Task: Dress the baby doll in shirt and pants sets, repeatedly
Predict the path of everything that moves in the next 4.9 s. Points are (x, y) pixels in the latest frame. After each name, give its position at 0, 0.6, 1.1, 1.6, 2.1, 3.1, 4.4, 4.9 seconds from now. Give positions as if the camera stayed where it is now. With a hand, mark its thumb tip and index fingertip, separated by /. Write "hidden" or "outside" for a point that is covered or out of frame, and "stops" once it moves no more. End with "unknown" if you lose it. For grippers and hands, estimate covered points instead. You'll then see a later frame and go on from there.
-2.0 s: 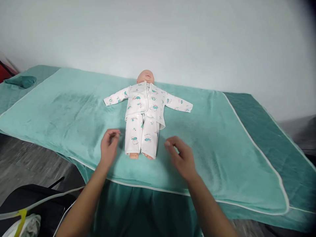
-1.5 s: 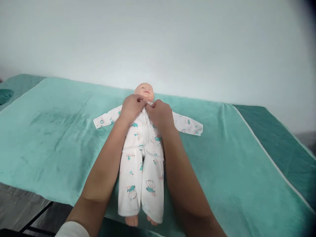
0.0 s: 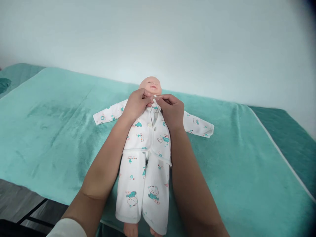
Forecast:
left hand: (152, 98)/(152, 99) (153, 95)/(152, 96) (151, 98)/(153, 96) (147, 99)/(155, 99) (145, 101)/(152, 99) (154, 115)/(151, 115) (155, 108)/(153, 110) (154, 111)/(153, 111)
right hand: (157, 99)/(156, 99) (153, 103)/(150, 104) (156, 99)/(157, 101) (162, 103)/(157, 101) (157, 106)/(159, 109) (156, 129)/(157, 122) (160, 115)/(157, 112) (155, 118)/(154, 113)

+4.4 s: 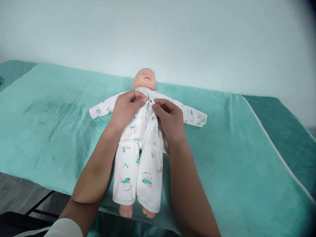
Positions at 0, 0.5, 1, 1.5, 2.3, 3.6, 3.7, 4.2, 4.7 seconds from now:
left hand: (147, 99)/(146, 101) (147, 102)/(145, 102) (144, 107)/(146, 102) (141, 109)/(143, 102) (142, 121)/(140, 121) (144, 123)/(142, 120) (145, 123)/(141, 120) (146, 122)/(142, 119) (142, 124)/(142, 119)
right hand: (152, 106)/(150, 103) (148, 108)/(147, 104) (145, 114)/(146, 101) (143, 117)/(145, 102) (145, 130)/(147, 126) (147, 122)/(151, 125) (146, 121)/(149, 127) (145, 127)/(146, 120) (144, 126)/(147, 121)

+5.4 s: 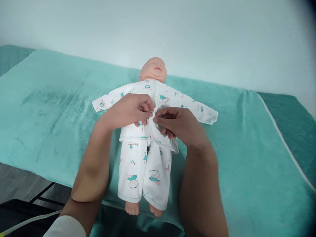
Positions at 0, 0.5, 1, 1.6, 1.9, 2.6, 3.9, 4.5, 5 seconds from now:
left hand: (150, 117)/(152, 115) (151, 117)/(152, 117) (146, 118)/(152, 112) (145, 119)/(153, 113) (144, 119)/(151, 114) (148, 119)/(154, 112) (146, 95)/(153, 95) (147, 99)/(156, 100) (155, 92)/(163, 84)
right hand: (154, 120)/(155, 120) (154, 121)/(155, 119) (153, 121)/(153, 118) (150, 122)/(154, 122) (150, 121)/(153, 121) (148, 119)/(157, 122) (178, 96)/(178, 102) (164, 103)/(162, 101) (153, 105)/(155, 87)

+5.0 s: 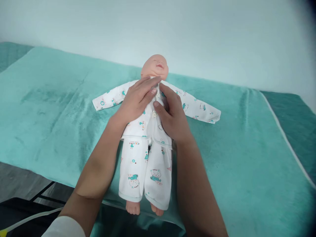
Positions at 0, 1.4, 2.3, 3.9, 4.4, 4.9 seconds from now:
bundle of cream baby clothes: hidden outside outside outside (183, 227) (254, 175)
left hand: (157, 91)/(165, 82) (97, 123)/(95, 110) outside unknown
right hand: (155, 104)/(156, 85) (198, 135)/(207, 125) (192, 180)/(198, 153) outside unknown

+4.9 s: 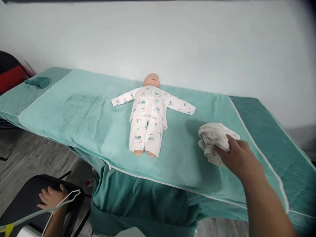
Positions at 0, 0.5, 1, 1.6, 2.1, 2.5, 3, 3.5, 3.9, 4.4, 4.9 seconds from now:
left hand: (68, 183)/(55, 179) (121, 149)/(119, 137) (149, 87)/(154, 86) (149, 89)/(157, 88) (149, 88)/(157, 87) (150, 88)/(157, 88) (150, 89)/(156, 89) (148, 90)/(155, 90) (148, 90)/(154, 87) (151, 91)/(153, 91) (153, 94)/(153, 95)
right hand: (210, 146)/(219, 134) (159, 116)/(163, 106) (157, 90)/(155, 87) (157, 92)/(153, 88) (157, 91)/(157, 88) (159, 90)/(158, 89) (158, 89)/(157, 89) (157, 89)/(157, 89) (157, 90)/(156, 89) (161, 85)/(162, 87) (156, 85)/(155, 90)

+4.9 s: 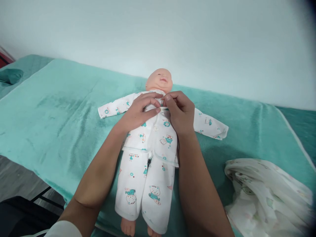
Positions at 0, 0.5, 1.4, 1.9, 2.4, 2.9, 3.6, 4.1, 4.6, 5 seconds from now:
white baby shirt with teal print: (155, 126) (155, 125) (155, 124) (154, 125) (154, 123) (153, 123) (156, 119) (144, 110) (150, 110) (143, 109)
left hand: (160, 109)/(160, 111) (159, 107)/(160, 111) (155, 109)/(157, 111) (157, 115)/(159, 111) (156, 132)/(157, 129) (156, 132)/(154, 130) (155, 115)/(153, 112) (110, 105)/(113, 99) (129, 101)/(137, 96) (122, 101)/(130, 98)
right hand: (166, 95)/(164, 103) (159, 109)/(160, 103) (157, 111)/(160, 104) (164, 105)/(162, 105) (159, 129)/(162, 125) (156, 125)/(159, 124) (174, 109)/(179, 117) (168, 104)/(163, 96) unknown

